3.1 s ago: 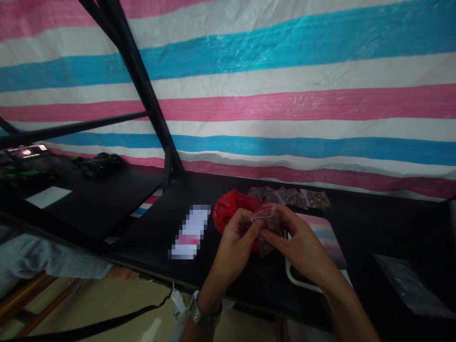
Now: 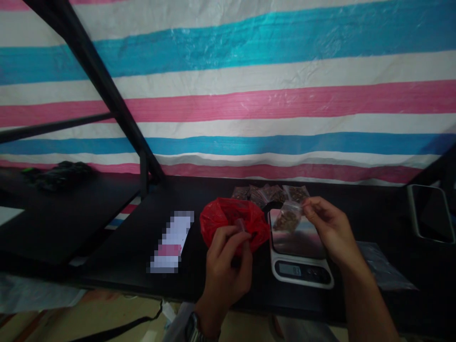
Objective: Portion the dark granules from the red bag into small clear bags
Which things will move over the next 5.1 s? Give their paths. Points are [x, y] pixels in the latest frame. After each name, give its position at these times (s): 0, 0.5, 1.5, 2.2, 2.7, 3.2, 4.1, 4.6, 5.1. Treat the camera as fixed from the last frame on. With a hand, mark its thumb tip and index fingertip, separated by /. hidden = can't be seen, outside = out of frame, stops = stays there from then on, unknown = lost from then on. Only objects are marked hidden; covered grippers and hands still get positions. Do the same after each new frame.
red plastic bag: [234, 222] [234, 222] [234, 222] [234, 222] [234, 222] [234, 222] [237, 229] [236, 221] [240, 232]
small clear bag of granules: [289, 217] [243, 231] [246, 229] [245, 229] [241, 230] [236, 233] [289, 193] [293, 193] [293, 193]
small translucent scoop cup: [240, 227] hidden hidden hidden hidden hidden [229, 233] stops
left hand: [242, 241]/[251, 236] [233, 223]/[240, 232] [235, 223]/[239, 222] [236, 221]/[238, 221] [232, 220]/[235, 222] [232, 223]/[233, 225] [212, 229]/[215, 221] [194, 239]/[195, 219] [208, 238]/[223, 223]
right hand: [300, 204]/[301, 208] [247, 216]/[254, 205] [248, 212]/[256, 203] [245, 215]/[251, 203] [240, 218]/[243, 205] [231, 220]/[237, 211] [295, 178]/[297, 178] [263, 212]/[258, 199] [261, 221]/[243, 216]

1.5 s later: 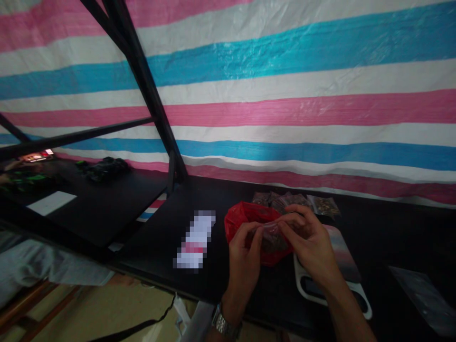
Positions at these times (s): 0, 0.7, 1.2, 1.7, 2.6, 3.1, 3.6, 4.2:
red plastic bag: [253, 228] [253, 228] [253, 228] [253, 228] [259, 235] [257, 226] [261, 238] [253, 239]
small clear bag of granules: [271, 237] [270, 236] [266, 237] [261, 239] [318, 203] [322, 204] stops
left hand: [261, 229]/[265, 228] [262, 227]/[263, 227] [259, 226]/[260, 228] [258, 229]/[258, 231] [237, 232]/[241, 224] [218, 239]/[221, 220] [231, 240]/[247, 227] [229, 238]/[237, 234]
right hand: [277, 219]/[285, 211] [273, 222]/[279, 211] [267, 224]/[270, 211] [258, 226]/[264, 217] [327, 188]/[328, 188] [288, 221]/[282, 207] [286, 230]/[266, 222] [282, 230]/[269, 226]

